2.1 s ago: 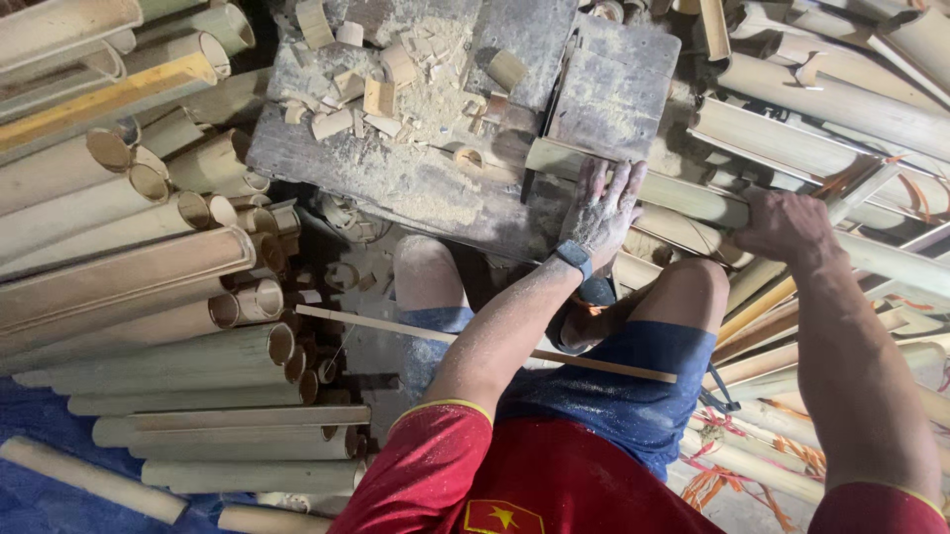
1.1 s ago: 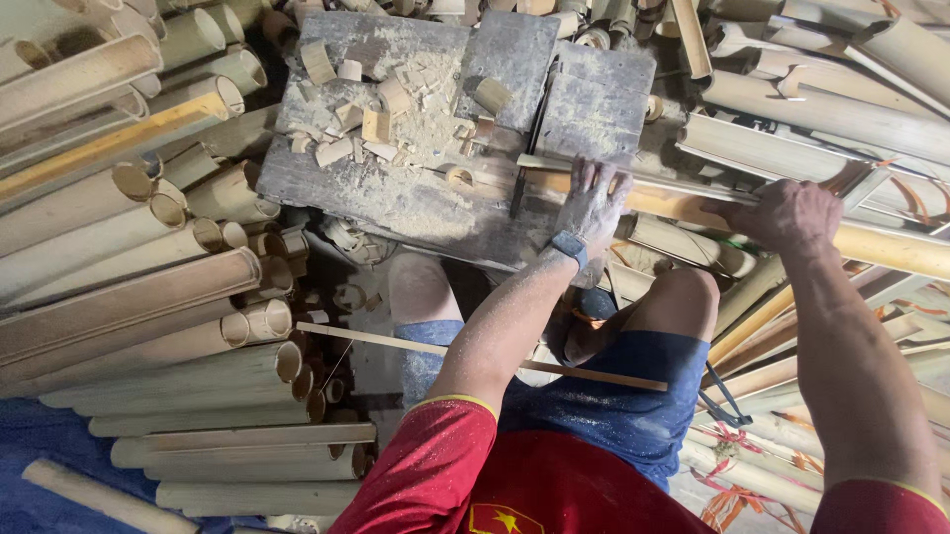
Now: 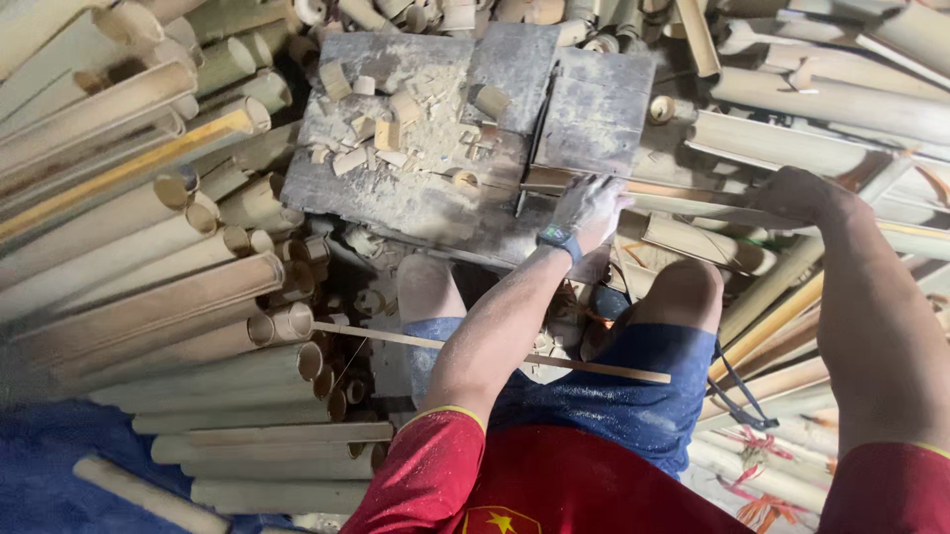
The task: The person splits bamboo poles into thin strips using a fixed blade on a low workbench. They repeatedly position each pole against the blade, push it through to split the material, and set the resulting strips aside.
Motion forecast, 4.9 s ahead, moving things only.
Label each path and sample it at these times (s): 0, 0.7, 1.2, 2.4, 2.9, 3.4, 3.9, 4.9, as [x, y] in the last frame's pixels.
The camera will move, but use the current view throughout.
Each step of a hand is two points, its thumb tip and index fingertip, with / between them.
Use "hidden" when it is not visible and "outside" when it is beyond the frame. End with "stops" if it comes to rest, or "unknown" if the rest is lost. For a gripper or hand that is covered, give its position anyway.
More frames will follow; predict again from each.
split bamboo section: [727, 206] [770, 152] hidden hidden hidden hidden hidden hidden
long thin bamboo strip: hidden [810, 69] hidden hidden [915, 236] [623, 129] [632, 279] [675, 299]
pair of split bamboo halves: hidden [938, 286] [938, 286] [851, 322] [937, 275] [646, 231] [569, 245] [529, 212]
left hand: [634, 197]/[628, 187] [658, 301]/[667, 283] [687, 351]/[716, 343] [676, 363]/[679, 352] [701, 315]/[708, 300] [606, 165]/[624, 154] [549, 203]/[538, 195] [473, 146]/[486, 137]
right hand: [742, 204]/[728, 200] [778, 136]/[793, 172] [827, 145]/[826, 159] [793, 329]/[823, 348] [887, 303]/[891, 301] [706, 253]/[708, 238] [663, 285]/[663, 275] [664, 306]/[663, 255]

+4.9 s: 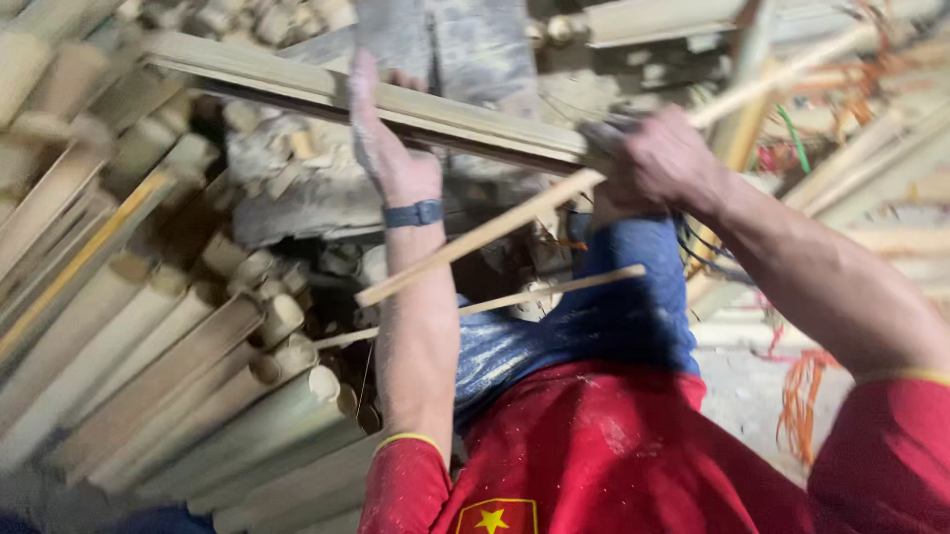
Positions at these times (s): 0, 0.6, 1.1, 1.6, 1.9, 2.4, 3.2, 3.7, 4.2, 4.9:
long thin bamboo strip: [616, 166] [586, 156] [503, 191] [544, 234] [536, 238] [578, 301] [601, 358] stops
short thin bamboo strip: [478, 309] [478, 309] [478, 309] [478, 309] [478, 309] [478, 309] [541, 294] hidden hidden [391, 155]
pair of split bamboo halves: [430, 122] [486, 191] [497, 195] [521, 238] [524, 242] [504, 220] [492, 190] [435, 103] [504, 90] [482, 175]
left hand: [354, 79]/[371, 73] [393, 173]/[396, 144] [401, 190]/[390, 171] [363, 226]/[365, 211] [361, 233]/[365, 221] [324, 218]/[332, 215] [288, 235]/[305, 219] [286, 184]/[301, 174] [545, 258]/[580, 245] [405, 170]/[399, 149]
right hand: [609, 179]/[588, 128] [583, 162]/[575, 141] [510, 210]/[494, 182] [486, 270]/[488, 227] [519, 254]/[515, 221] [650, 325]/[645, 309] [682, 290]/[696, 266] [672, 162]/[677, 151] outside [577, 190]/[583, 172]

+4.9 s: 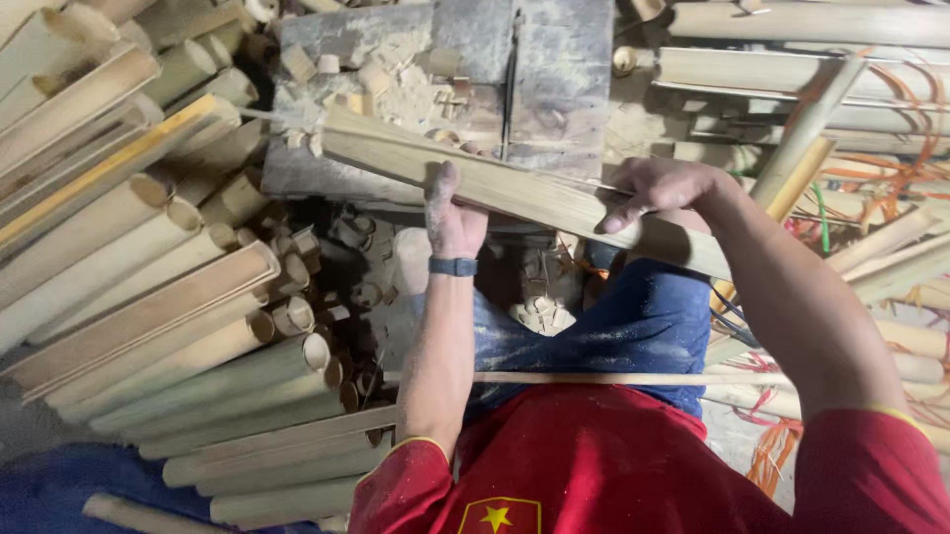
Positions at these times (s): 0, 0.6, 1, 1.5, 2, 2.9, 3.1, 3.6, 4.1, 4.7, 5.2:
short thin bamboo strip: [430, 148] [507, 199] [519, 239] [523, 242] [511, 228] [652, 157] [654, 162] [573, 200] [568, 207] [563, 211] [617, 177]
pair of split bamboo halves: [534, 193] [534, 219] [536, 250] [540, 253] [559, 246] [700, 180] [701, 185] [615, 214] [611, 227] [611, 232] [644, 212]
left hand: [450, 168]/[445, 145] [427, 185]/[436, 169] [396, 211]/[401, 201] [389, 219]/[388, 204] [406, 210]/[420, 202] [571, 131]/[576, 130] [557, 142]/[569, 133] [455, 180]/[465, 180] [461, 189]/[472, 184] [470, 192]/[471, 186] [513, 170]/[518, 168]
right hand: [608, 224]/[615, 207] [663, 243]/[666, 230] [599, 264]/[601, 249] [616, 281]/[607, 250] [636, 281]/[631, 248] [717, 213]/[730, 157] [697, 220]/[726, 161] [630, 215]/[621, 184] [607, 236]/[613, 208] [620, 233]/[616, 211] [674, 217]/[678, 183]

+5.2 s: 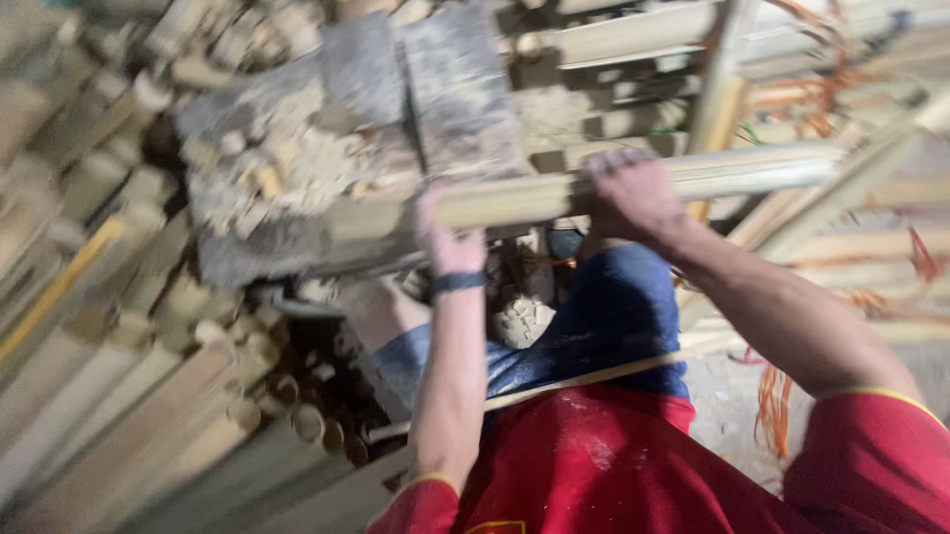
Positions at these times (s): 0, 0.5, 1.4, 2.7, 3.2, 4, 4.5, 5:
short thin bamboo strip: [537, 167] [576, 125] [575, 111] [608, 71] [594, 55] [600, 75] [597, 74] [592, 64]
pair of split bamboo halves: [572, 193] [624, 134] [616, 117] [608, 86] [597, 74] [600, 89] [598, 88] [595, 80]
left hand: [433, 190]/[438, 185] [524, 178]/[511, 145] [524, 163]/[516, 127] [529, 116]/[503, 78] [510, 100]/[501, 68] [530, 123]/[512, 64] [525, 109]/[511, 54] [534, 121]/[517, 67]
right hand: [604, 187]/[597, 155] [636, 166]/[643, 119] [633, 149]/[645, 103] [707, 59]/[720, 55] [699, 53]/[714, 44] [692, 75]/[713, 41] [677, 73]/[718, 44] [668, 63]/[709, 60]

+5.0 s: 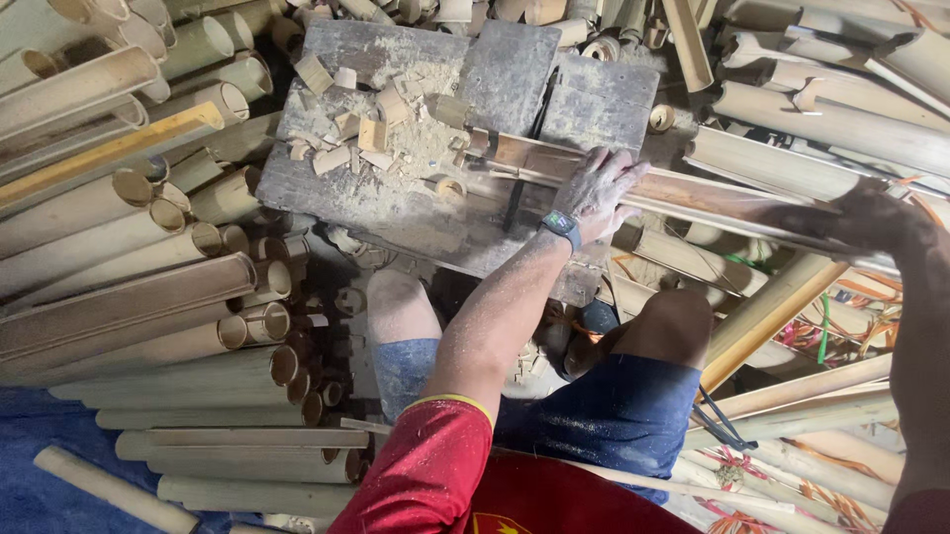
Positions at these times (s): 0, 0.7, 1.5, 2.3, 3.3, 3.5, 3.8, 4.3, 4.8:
short thin bamboo strip: [712, 182] hidden hidden [483, 120] [804, 312] [882, 409] [869, 392] [755, 263] outside
pair of split bamboo halves: [712, 205] [723, 264] [553, 235] [355, 262] hidden hidden hidden hidden hidden
bunch of long bamboo halves: [772, 289] [772, 289] [772, 289] [772, 289] [772, 289] [772, 289] [772, 289] [845, 326] outside
left hand: [638, 216]/[650, 162] [544, 244]/[510, 185] [617, 300]/[601, 259] [413, 295]/[392, 255] [582, 268]/[585, 239] [687, 359]/[700, 333] [753, 367]/[760, 347] [705, 344]/[707, 325] [846, 361]/[842, 293]
right hand: [789, 222]/[827, 236] [807, 296]/[829, 308] [648, 311]/[664, 297] [481, 277]/[478, 283] [854, 280]/[815, 295] outside/[934, 364] [848, 359]/[822, 369] [719, 319]/[741, 325] [920, 299]/[930, 280]

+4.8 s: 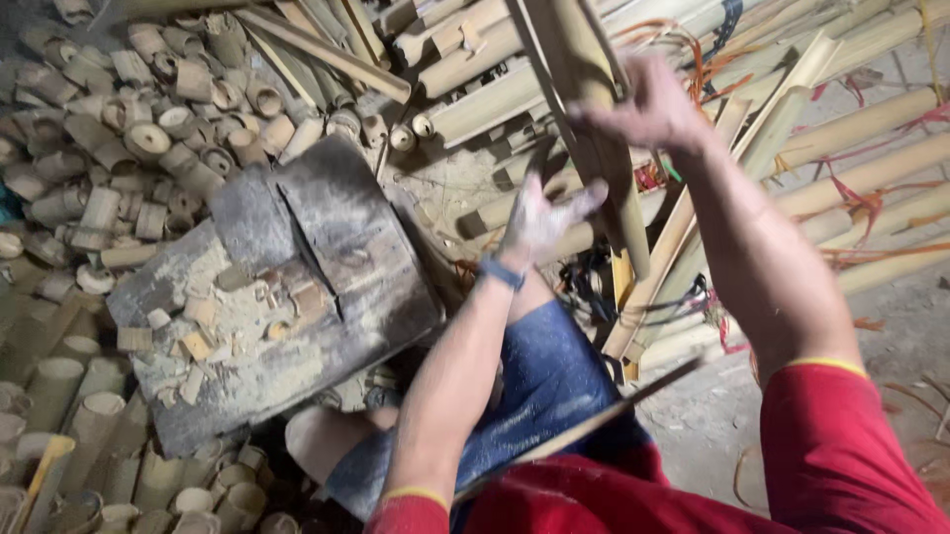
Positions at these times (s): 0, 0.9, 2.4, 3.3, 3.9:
short thin bamboo strip: [609, 59] hidden [200, 76] outside [270, 159]
bunch of long bamboo halves: [586, 104] [279, 239] [246, 148] [135, 126] [231, 210]
left hand: [594, 190]/[560, 144] [334, 231]/[278, 199] [291, 201]/[272, 180] [253, 215]/[229, 210] [295, 223]/[277, 196]
right hand: [575, 112]/[577, 92] [187, 245]/[206, 209] [239, 160]/[216, 111] [220, 199]/[167, 125] [219, 241]/[175, 174]

